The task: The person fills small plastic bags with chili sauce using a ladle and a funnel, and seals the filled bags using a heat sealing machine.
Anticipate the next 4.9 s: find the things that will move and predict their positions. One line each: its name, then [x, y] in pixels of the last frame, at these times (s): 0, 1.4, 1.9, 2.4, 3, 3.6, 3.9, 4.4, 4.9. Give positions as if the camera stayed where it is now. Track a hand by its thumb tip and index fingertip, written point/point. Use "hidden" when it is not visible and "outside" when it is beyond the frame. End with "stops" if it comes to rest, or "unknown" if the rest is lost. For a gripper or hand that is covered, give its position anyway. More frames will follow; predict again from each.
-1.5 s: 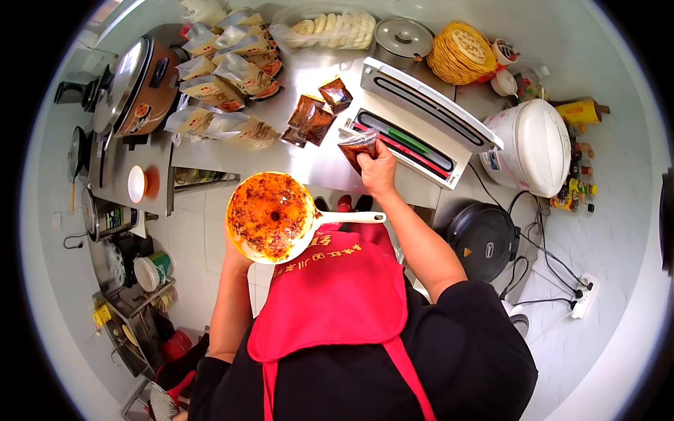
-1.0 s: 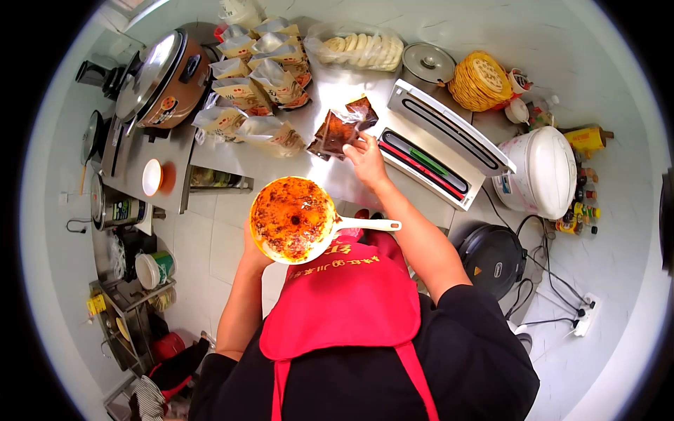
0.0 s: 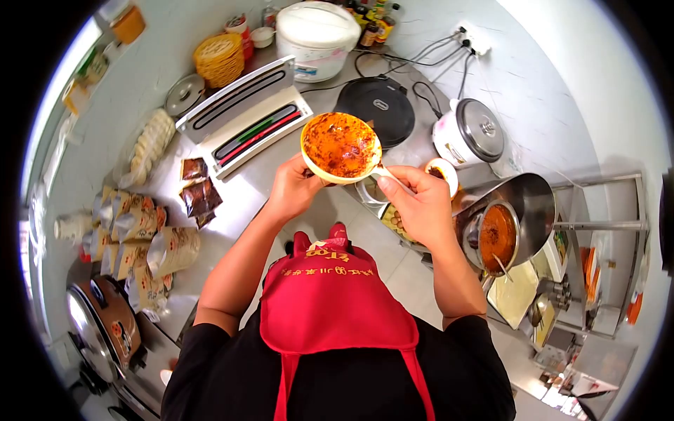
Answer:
cream plastic funnel with handle: [340, 147] [449, 123] [449, 180] [437, 178] stops
small plastic bag of chili sauce: hidden [427, 145] [428, 135] [403, 135] [390, 140] [290, 151] [265, 152] stops
left hand: [333, 173]/[336, 163] [431, 138]/[432, 135] [427, 129]/[429, 125] [399, 127]/[398, 122] [384, 136]/[386, 130] [279, 151]/[279, 145] [254, 156]/[258, 154] [254, 152]/[259, 156] [274, 173]/[254, 167]
right hand: [380, 184]/[379, 174] [485, 156]/[482, 156] [454, 194]/[447, 193] [441, 190]/[435, 196] [442, 202]/[446, 208] [303, 139]/[300, 142] [275, 143]/[273, 145] [273, 142]/[274, 145] [270, 140]/[272, 141]

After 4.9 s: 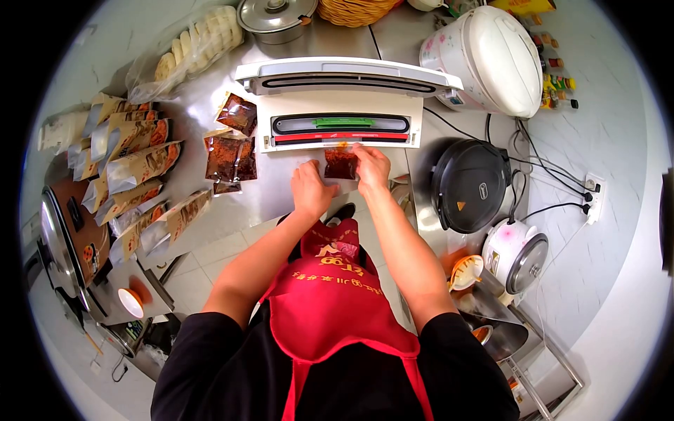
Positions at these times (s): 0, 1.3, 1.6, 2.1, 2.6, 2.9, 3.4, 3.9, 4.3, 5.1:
small clear plastic bag: hidden hidden hidden hidden hidden hidden hidden hidden [460, 253] [480, 330]
white heat sealer lid: [348, 77] [338, 108] [340, 112] [346, 112] stops
left hand: [335, 186]/[317, 165] [338, 177]/[320, 165] [338, 176]/[320, 164] [339, 177]/[321, 164] [336, 183]/[315, 164] [384, 233]/[392, 218] [445, 263]/[467, 247] [449, 248]/[459, 242] [457, 250]/[456, 245] [479, 329]/[476, 326]
right hand: [354, 144]/[356, 147] [382, 140]/[372, 124] [374, 145]/[366, 130] [374, 158]/[380, 151] [394, 308]/[397, 312] [401, 331]/[399, 333] [403, 351]/[401, 350] [397, 344]/[394, 343] [391, 344]/[388, 343] [476, 338]/[475, 334]

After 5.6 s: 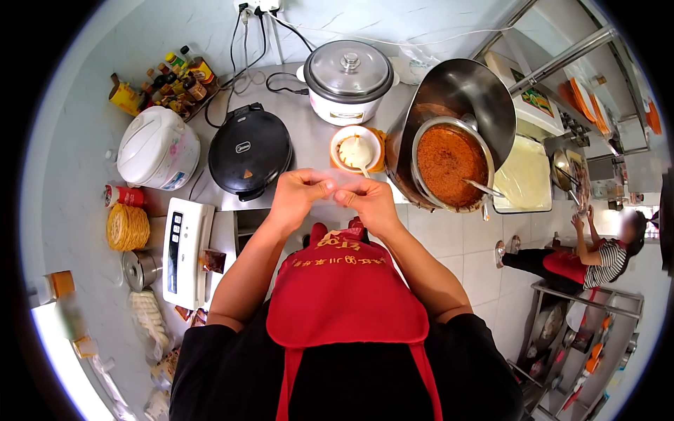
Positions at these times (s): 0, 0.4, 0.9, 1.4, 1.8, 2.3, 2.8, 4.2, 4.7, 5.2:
small clear plastic bag: [335, 182] [336, 185] [344, 178] [353, 170] [352, 178] [349, 187] hidden [331, 192] [328, 192] [318, 195]
left hand: [334, 183]/[332, 186] [337, 179]/[332, 180] [343, 180]/[337, 182] [342, 186]/[335, 186] [342, 183]/[330, 181] [342, 197]/[340, 181] [347, 220]/[359, 200] [331, 198]/[326, 187] [326, 197]/[318, 189] [316, 199]/[308, 193]
right hand: [338, 194]/[337, 192] [340, 194]/[338, 186] [348, 186]/[347, 179] [367, 187]/[369, 164] [373, 185]/[380, 173] [359, 195]/[356, 188] [348, 207]/[344, 205] [342, 199]/[340, 189] [379, 174]/[367, 188] [370, 170]/[364, 179]

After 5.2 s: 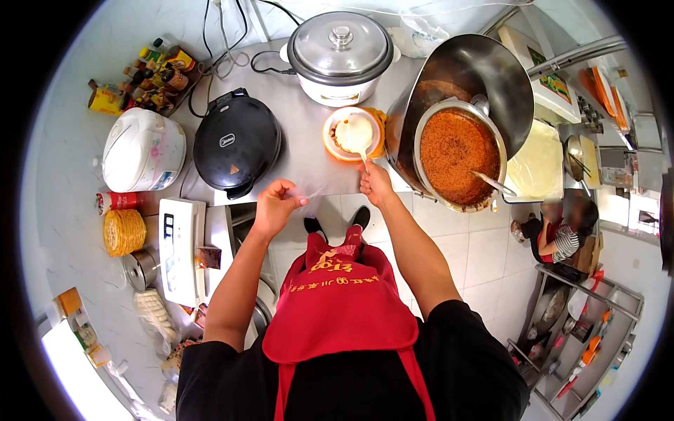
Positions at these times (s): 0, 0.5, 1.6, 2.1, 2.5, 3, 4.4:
cream plastic funnel with handle: [354, 134] [357, 126] [333, 162] [373, 201] [406, 218] [417, 213] [396, 204]
small clear plastic bag: [307, 194] [304, 177] hidden hidden hidden hidden hidden
long metal ladle: [493, 183] [493, 183] [493, 183] [496, 182] [475, 163] [484, 163] [488, 172]
left hand: [305, 198]/[296, 192] [302, 180]/[293, 175] [330, 179]/[336, 167] [360, 208]/[363, 190] [393, 228]/[396, 216] [402, 221]/[405, 206] [379, 216]/[387, 201]
right hand: [368, 158]/[361, 169] [372, 164]/[365, 173] [381, 215]/[391, 200] [514, 184]/[512, 188] [485, 170]/[482, 164] [496, 178]/[495, 172] [504, 174]/[501, 172]

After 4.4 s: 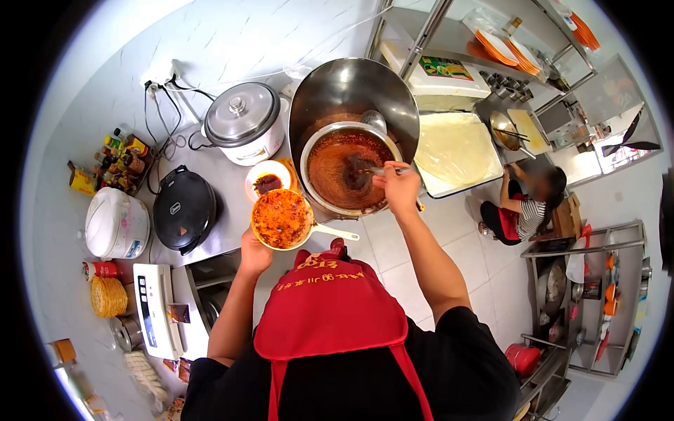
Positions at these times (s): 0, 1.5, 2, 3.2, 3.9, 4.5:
cream plastic funnel with handle: [282, 219] [304, 200] [308, 195] [306, 147] stops
long metal ladle: [378, 171] [416, 150] [401, 169] [367, 179] [351, 202] [357, 209]
left hand: [278, 235]/[279, 220] [296, 218]/[297, 204] [300, 217]/[300, 203] [305, 178]/[303, 161] [298, 171]/[297, 159] [304, 175]/[300, 157]
right hand: [387, 164]/[385, 164] [447, 143]/[446, 141] [435, 161]/[437, 158] [434, 256]/[451, 270] [399, 247]/[401, 255] [412, 257]/[418, 264]

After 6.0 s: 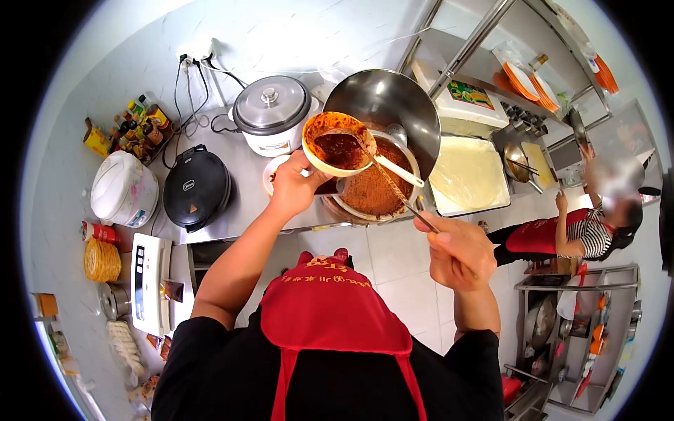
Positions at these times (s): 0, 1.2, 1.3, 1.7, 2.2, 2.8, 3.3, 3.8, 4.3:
cream plastic funnel with handle: [338, 144] [344, 149] [342, 149] [327, 150] [305, 185] [336, 175] [340, 166] [340, 148] [337, 142]
small clear plastic bag: [327, 186] [334, 187] [335, 187] [325, 191] [324, 198] [323, 205] [324, 199] [328, 187] [330, 184]
long metal ladle: [395, 189] [432, 183] [437, 165] [433, 177] [407, 186] [424, 181] [438, 144] [422, 163] [396, 196]
left hand: [331, 173]/[331, 161] [337, 175]/[338, 163] [335, 175]/[337, 164] [325, 176]/[327, 168] [297, 205]/[301, 197] [326, 194]/[329, 184] [328, 189]/[330, 180] [331, 173]/[331, 161] [332, 169]/[332, 156]
right hand: [432, 233]/[439, 229] [468, 221]/[485, 216] [493, 198]/[500, 193] [464, 185]/[464, 185] [425, 184]/[428, 185] [452, 180]/[453, 180] [493, 153]/[492, 152] [483, 211]/[501, 205] [427, 241]/[442, 244]

